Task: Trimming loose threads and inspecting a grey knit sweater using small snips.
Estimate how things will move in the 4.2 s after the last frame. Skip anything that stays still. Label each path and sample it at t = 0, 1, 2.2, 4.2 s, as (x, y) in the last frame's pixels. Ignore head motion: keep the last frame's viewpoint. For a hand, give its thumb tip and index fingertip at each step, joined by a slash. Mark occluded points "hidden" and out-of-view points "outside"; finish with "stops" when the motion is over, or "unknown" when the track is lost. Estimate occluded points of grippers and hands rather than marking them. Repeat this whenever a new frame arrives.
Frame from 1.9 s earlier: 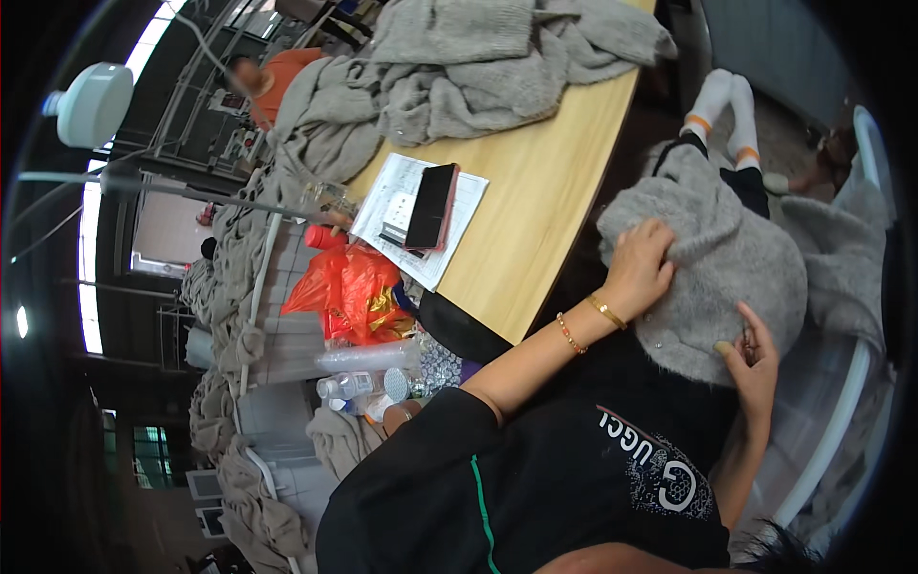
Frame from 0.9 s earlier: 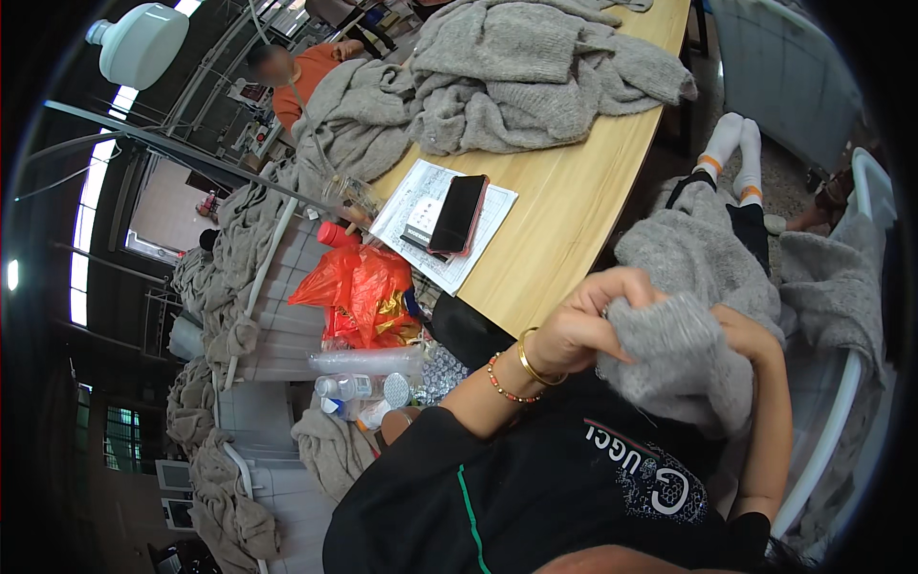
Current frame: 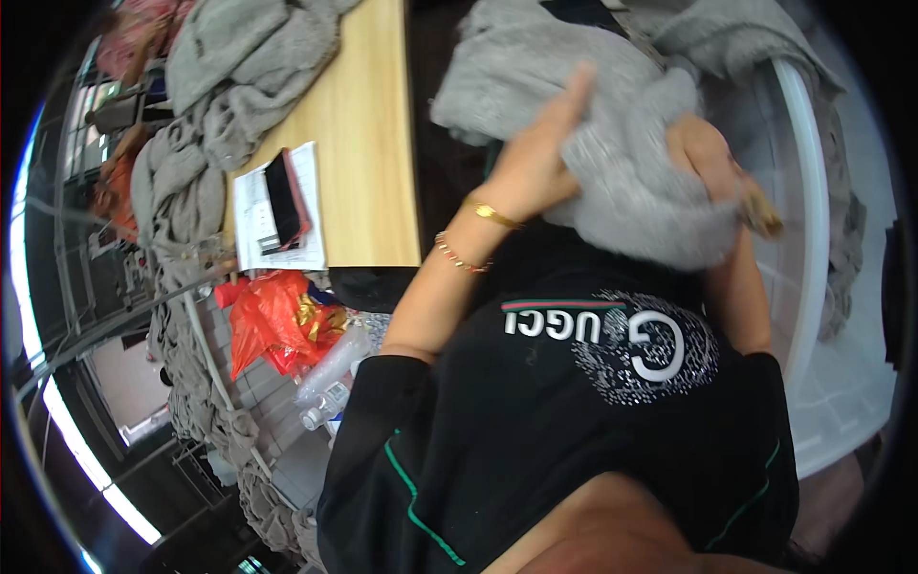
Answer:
grey knit sweater: (602, 136) outside hidden hidden
grey knit sweater: (739, 36) (739, 36) (766, 49) (597, 117)
left hand: (596, 163)/(593, 81) (173, 19)/(160, 19) (559, 227)/(574, 226) (417, 62)/(459, 39)
right hand: (733, 150)/(708, 160) (747, 88)/(711, 83) unknown

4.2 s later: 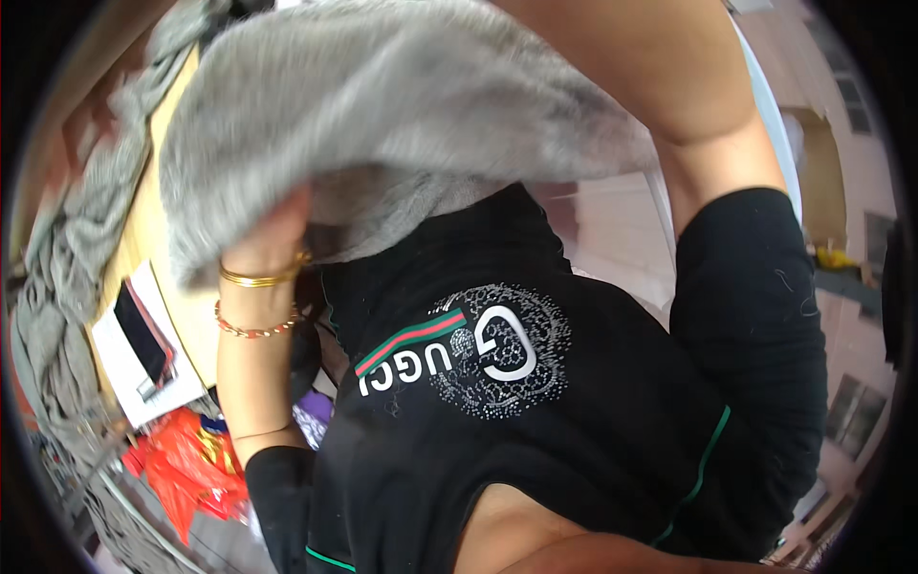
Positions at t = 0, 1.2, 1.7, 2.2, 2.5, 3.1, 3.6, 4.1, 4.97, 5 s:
small black thread snips: hidden (409, 213) (431, 103) (439, 82) (376, 114) (350, 138) stops
grey knit sweater: (394, 122) (364, 224) (376, 166) (368, 162) (356, 165) stops
left hand: (217, 133)/(252, 98) (317, 261)/(315, 246) (314, 139)/(306, 158) (335, 129)/(307, 155) (334, 154)/(321, 166) (325, 153)/(323, 146) (327, 156)/(326, 150) (331, 158)/(331, 150) stops
right hand: (119, 45)/(170, 8) (411, 237)/(405, 227) (421, 122)/(425, 118) (424, 102)/(410, 91) (376, 121)/(362, 108) (367, 144)/(344, 125) (365, 142)/(346, 124) (368, 140)/(347, 123) stops

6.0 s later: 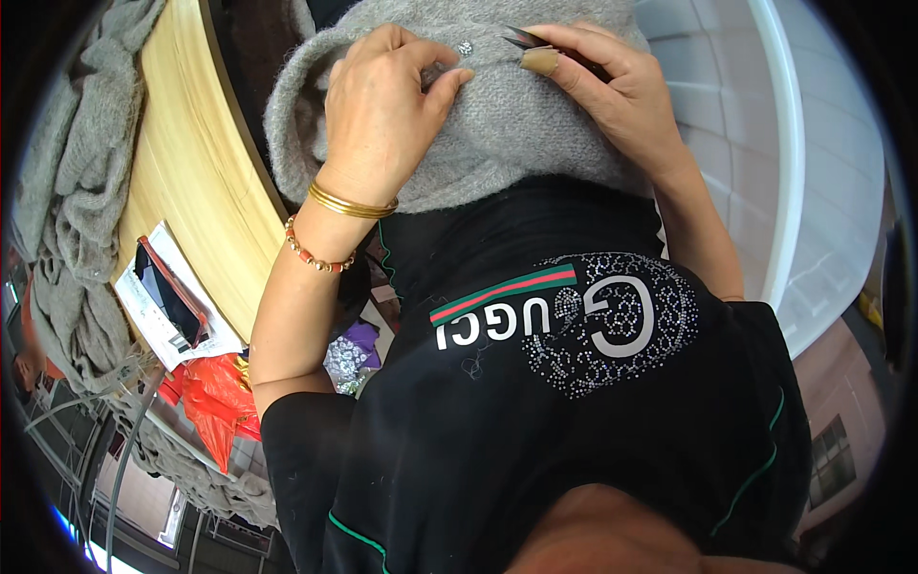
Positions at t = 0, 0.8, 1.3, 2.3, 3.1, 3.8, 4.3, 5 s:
small black thread snips: (545, 47) (497, 46) (487, 47) (598, 16) (547, 71) (559, 51) (564, 50) hidden
grey knit sweater: (480, 108) (476, 101) (472, 102) (523, 95) (459, 134) (466, 131) (484, 126) (493, 126)
left hand: (463, 76)/(444, 63) (445, 57)/(450, 50) (443, 58)/(449, 48) (487, 60)/(498, 34) (393, 125)/(405, 96) (407, 96)/(422, 68) (453, 101)/(471, 72) (494, 118)/(470, 114)
right hand: (545, 62)/(526, 31) (519, 69)/(510, 35) (510, 65)/(503, 36) (614, 33)/(592, 10) (555, 98)/(539, 72) (535, 80)/(535, 86) (540, 75)/(540, 84) (537, 71)/(541, 85)

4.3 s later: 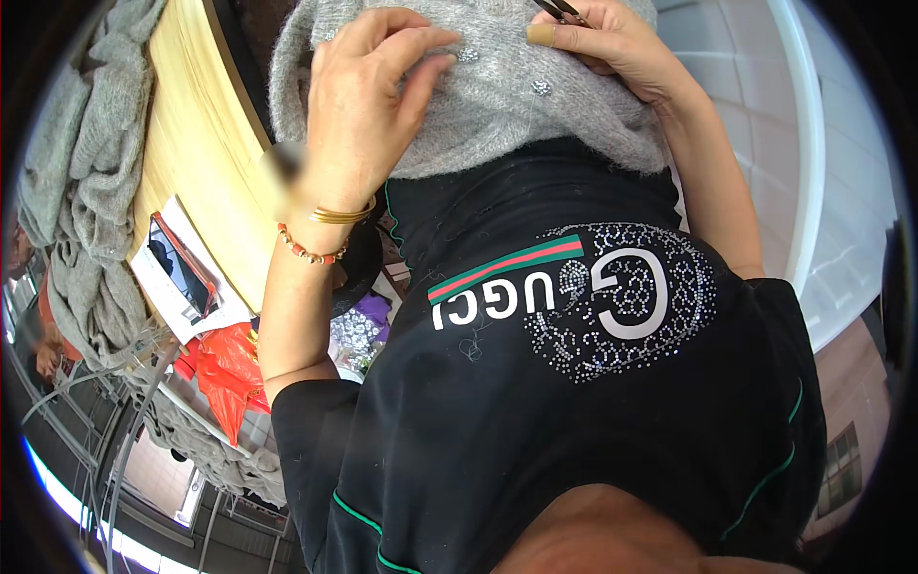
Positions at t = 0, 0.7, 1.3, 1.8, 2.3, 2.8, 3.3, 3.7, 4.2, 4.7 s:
small black thread snips: (561, 10) hidden hidden hidden (576, 77) (589, 62) (620, 47) (664, 33) (702, 8) hidden
grey knit sweater: (480, 86) (489, 85) (489, 87) (501, 79) (500, 81) (490, 89) (483, 67) outside (65, 128) hidden
left hand: (446, 62)/(460, 31) (488, 75)/(464, 73) (519, 102)/(509, 94) (526, 59)/(533, 56) (529, 59)/(537, 57) (458, 38)/(463, 31) (387, 86)/(345, 4) outside unknown
right hand: (537, 35)/(539, 45) (533, 31)/(540, 45) (530, 41)/(525, 48) (633, 67)/(609, 32) (599, 94)/(579, 59) (610, 76)/(587, 46) (628, 59)/(608, 23) (658, 33)/outside (700, 6)/outside unknown

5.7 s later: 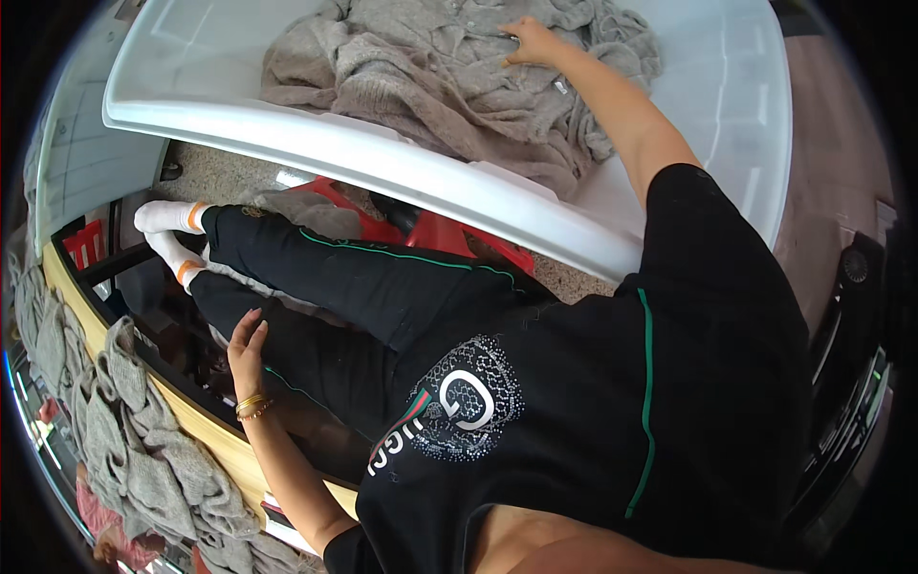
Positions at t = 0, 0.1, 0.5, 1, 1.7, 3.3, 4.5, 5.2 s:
small black thread snips: (514, 37) (511, 35) (499, 43) hidden hidden hidden (320, 422) (347, 397)
bunch of grey knit sweaters: (466, 79) (466, 79) (442, 73) (432, 46) (420, 67) (234, 288) (276, 367) (301, 360)
left hand: (262, 325)/(257, 311) (260, 330)/(256, 315) (259, 332)/(257, 319) (268, 326)/(268, 321) (261, 320)/(262, 314) (162, 478)/(150, 467) (227, 355)/(213, 341) (244, 394)/(247, 384)
right hand: (507, 67)/(496, 28) (505, 59)/(499, 23) (501, 62)/(514, 61) (522, 61)/(524, 54) (446, 101)/(452, 96) unknown

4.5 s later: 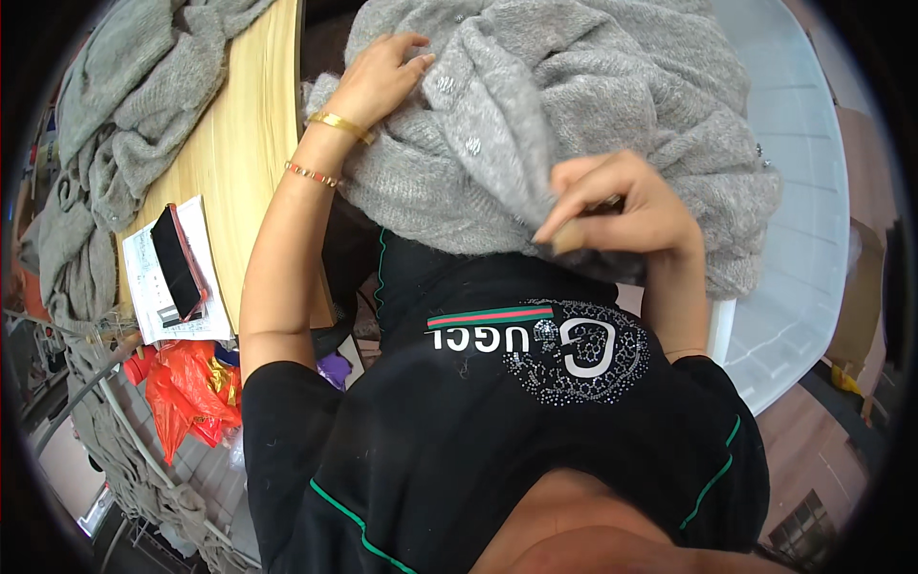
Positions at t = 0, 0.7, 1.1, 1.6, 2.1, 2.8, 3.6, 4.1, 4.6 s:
small black thread snips: (602, 207) (555, 217) (505, 119) (492, 101) (464, 70) (428, 62) (433, 69) (435, 66) (444, 75)
bunch of grey knit sweaters: (559, 129) (533, 149) (524, 137) (533, 132) (503, 129) (493, 118) (505, 128) (507, 126) (517, 119)
left hand: (427, 58)/(421, 38) (418, 91)/(419, 92) (396, 78)/(401, 68) (394, 65)/(404, 82) (390, 76)/(388, 69) (387, 73)/(397, 74) (387, 76)/(398, 77) (375, 72)/(382, 72) (392, 77)/(396, 77)
right hand: (572, 253)/(547, 234) (555, 228)/(532, 219) (503, 138)/(478, 102) (479, 116)/(470, 84) (472, 82)/(446, 50) (440, 71)/(427, 51) (441, 77)/(435, 58) (443, 75)/(434, 53) (453, 95)/(446, 68)

